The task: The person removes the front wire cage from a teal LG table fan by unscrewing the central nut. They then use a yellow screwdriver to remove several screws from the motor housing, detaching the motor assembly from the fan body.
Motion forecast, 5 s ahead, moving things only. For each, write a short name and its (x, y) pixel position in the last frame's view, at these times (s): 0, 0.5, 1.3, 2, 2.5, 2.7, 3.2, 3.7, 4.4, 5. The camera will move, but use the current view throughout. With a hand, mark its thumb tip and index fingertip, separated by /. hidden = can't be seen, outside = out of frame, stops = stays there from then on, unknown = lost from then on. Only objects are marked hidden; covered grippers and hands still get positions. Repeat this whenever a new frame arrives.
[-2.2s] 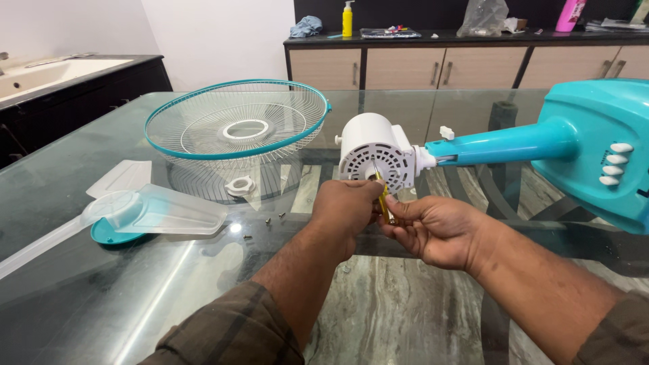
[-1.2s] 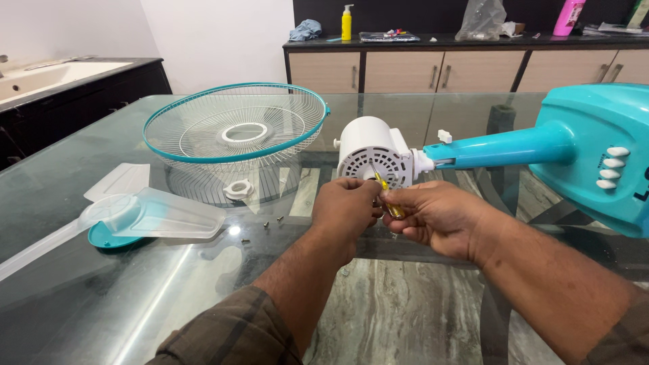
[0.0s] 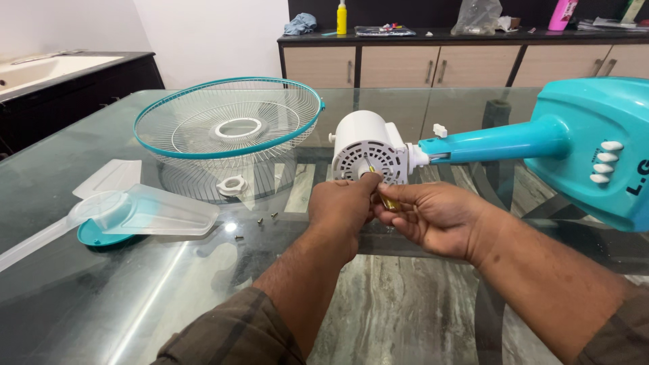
yellow screwdriver: (380, 189) (384, 187) (379, 195) (394, 198) (437, 202) (409, 206) (341, 232) hidden hidden hidden
left hand: (378, 174)/(378, 194) (382, 177)/(379, 193) (383, 183)/(375, 195) (352, 182)/(363, 200) (381, 199)/(381, 212) (392, 199)/(391, 220) (327, 192)/(339, 207) (218, 223)/(204, 198) (216, 229)/(216, 221) (249, 210)/(241, 194)
right hand: (388, 187)/(377, 197) (377, 192)/(390, 203) (382, 196)/(375, 212) (396, 203)/(385, 212) (407, 214)/(409, 214) (391, 231)/(390, 229) (364, 266)/(370, 239) (360, 267)/(368, 254) (369, 265)/(374, 254) (421, 231)/(431, 229)

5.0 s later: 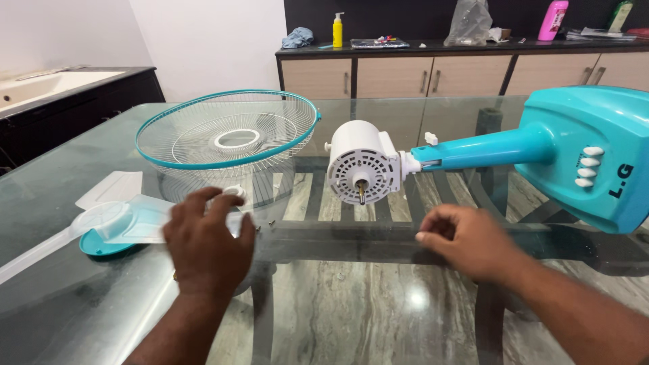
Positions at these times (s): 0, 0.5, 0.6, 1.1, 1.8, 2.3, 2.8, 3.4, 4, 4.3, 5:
left hand: (250, 220)/(242, 204) (359, 175)/(359, 197) (363, 183)/(363, 197) (380, 201)/(356, 201) (382, 216)/(330, 161) (383, 218)/(332, 163) (386, 216)/(332, 163) (394, 219)/(332, 163) (376, 228)/(331, 159) (378, 227)/(331, 159) (381, 222)/(329, 163)
right hand: (418, 238)/(428, 236) (461, 199)/(472, 176) (458, 197)/(467, 173) (437, 167)/(453, 146) (435, 149)/(440, 144) (437, 150)/(440, 145) (428, 146)/(426, 137) (432, 149)/(427, 146) (429, 148)/(424, 150) (430, 149)/(425, 148) (429, 146)/(440, 143)

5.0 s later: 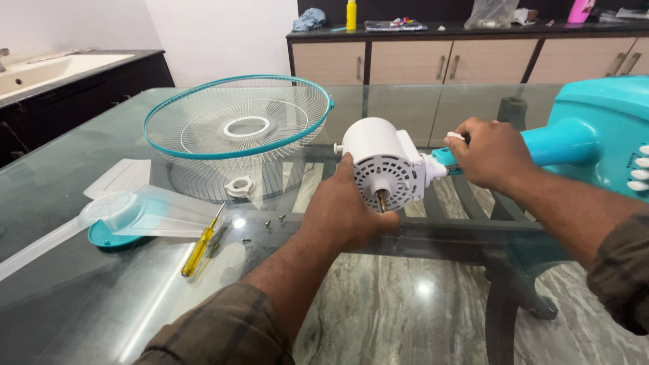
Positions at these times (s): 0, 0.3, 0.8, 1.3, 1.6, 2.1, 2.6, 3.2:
left hand: (392, 222)/(339, 157) (390, 222)/(339, 155) (385, 197)/(363, 132) (360, 170)/(373, 142) stops
right hand: (446, 140)/(458, 137) (453, 141)/(449, 139) (446, 144)/(439, 136) (441, 143)/(456, 133) (454, 140)/(451, 132) (448, 136)/(449, 133) (472, 137)/(447, 131) (454, 146)/(454, 129)

